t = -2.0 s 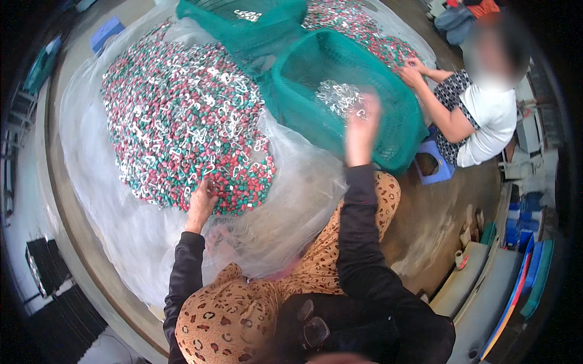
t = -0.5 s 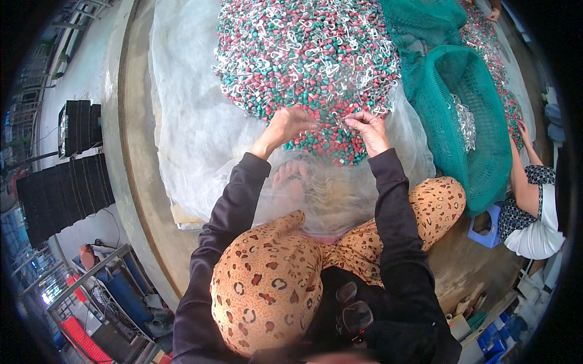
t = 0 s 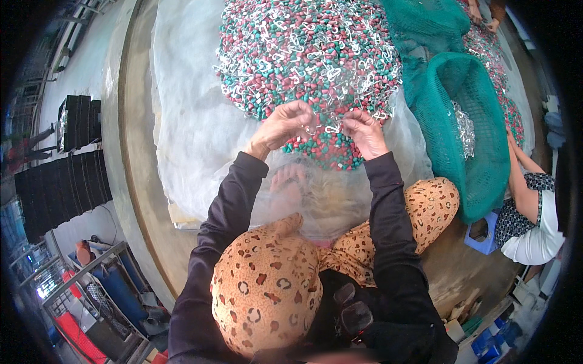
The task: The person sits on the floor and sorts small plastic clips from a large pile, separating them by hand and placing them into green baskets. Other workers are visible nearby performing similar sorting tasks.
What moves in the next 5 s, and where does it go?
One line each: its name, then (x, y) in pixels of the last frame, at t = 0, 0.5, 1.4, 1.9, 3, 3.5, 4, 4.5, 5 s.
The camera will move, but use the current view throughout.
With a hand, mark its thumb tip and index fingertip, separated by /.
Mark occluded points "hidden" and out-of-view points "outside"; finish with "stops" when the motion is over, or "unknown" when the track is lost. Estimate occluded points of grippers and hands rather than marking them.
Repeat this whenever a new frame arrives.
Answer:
bunch of silver-white clips: (335, 128) (335, 127) (355, 124) (352, 136) (339, 120) (366, 138) (360, 145) (384, 145) (356, 134)
bunch of silver-white clips: (308, 126) (311, 125) (275, 123) (293, 116) hidden (302, 122) (298, 131) (307, 115) (305, 125)
left hand: (307, 113)/(311, 115) (320, 128)/(314, 122) (284, 112)/(291, 118) (303, 125)/(299, 122) (299, 125)/(292, 125) (299, 119)/(298, 122) (296, 112)/(304, 112) (305, 122)/(304, 122) (308, 127)/(304, 121)
right hand: (349, 121)/(349, 117) (336, 128)/(339, 125) (367, 116)/(358, 119) (355, 117)/(350, 118) (334, 121)/(343, 119) (367, 120)/(360, 124) (362, 123)/(348, 119) (384, 135)/(375, 117) (353, 134)/(353, 135)

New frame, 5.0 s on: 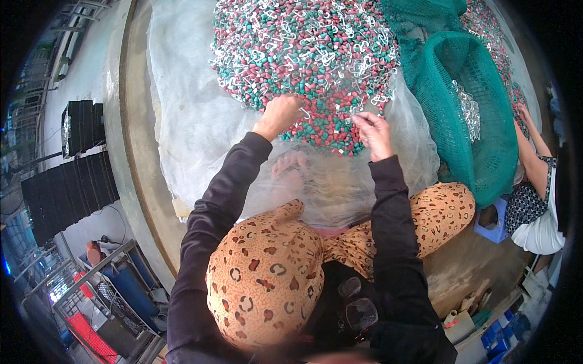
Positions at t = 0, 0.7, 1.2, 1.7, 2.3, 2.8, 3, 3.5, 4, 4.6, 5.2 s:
bunch of silver-white clips: (357, 118) (394, 123) (354, 115) (379, 115) (362, 106) (446, 105) (476, 108) hidden hidden hidden hidden
left hand: (306, 114)/(302, 108) (313, 111)/(304, 110) (333, 104)/(338, 108) (334, 107)/(328, 104) (324, 87)/(316, 81) (366, 123)/(377, 113) (296, 86)/(289, 71) (275, 93)/(249, 84) (338, 105)/(334, 96) (335, 83)/(331, 82) (329, 99)/(332, 92)
right hand: (354, 119)/(354, 119) (397, 118)/(395, 115) (349, 122)/(358, 122) (366, 112)/(371, 117) (367, 102)/(364, 102) (382, 100)/(375, 90) (482, 103)/(476, 91) (367, 101)/(367, 74) (348, 113)/(346, 109) (352, 89)/(340, 85) (341, 88)/(335, 82)

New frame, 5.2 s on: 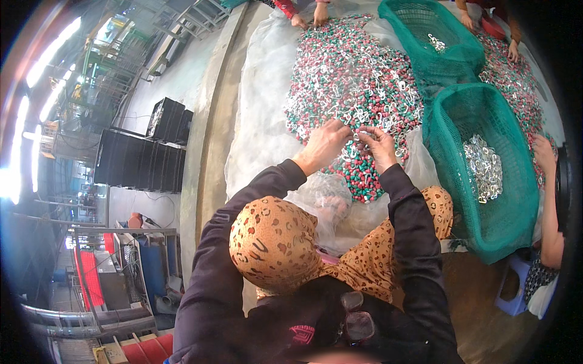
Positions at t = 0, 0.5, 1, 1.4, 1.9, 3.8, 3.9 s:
small handful of silver-white clips: (363, 135) (375, 137) (393, 133) (393, 144) (407, 161) (365, 162) (365, 160)
left hand: (346, 138)/(349, 134) (349, 131)/(345, 128) (346, 113)/(356, 123) (382, 150)/(377, 145) (337, 151)/(337, 145) (344, 151)/(341, 144) (344, 150)/(341, 144)
right hand: (360, 135)/(359, 131) (369, 138)/(369, 127) (384, 134)/(387, 125) (392, 133)/(386, 133) (409, 148)/(403, 141) (368, 147)/(363, 151) (367, 146)/(362, 150)

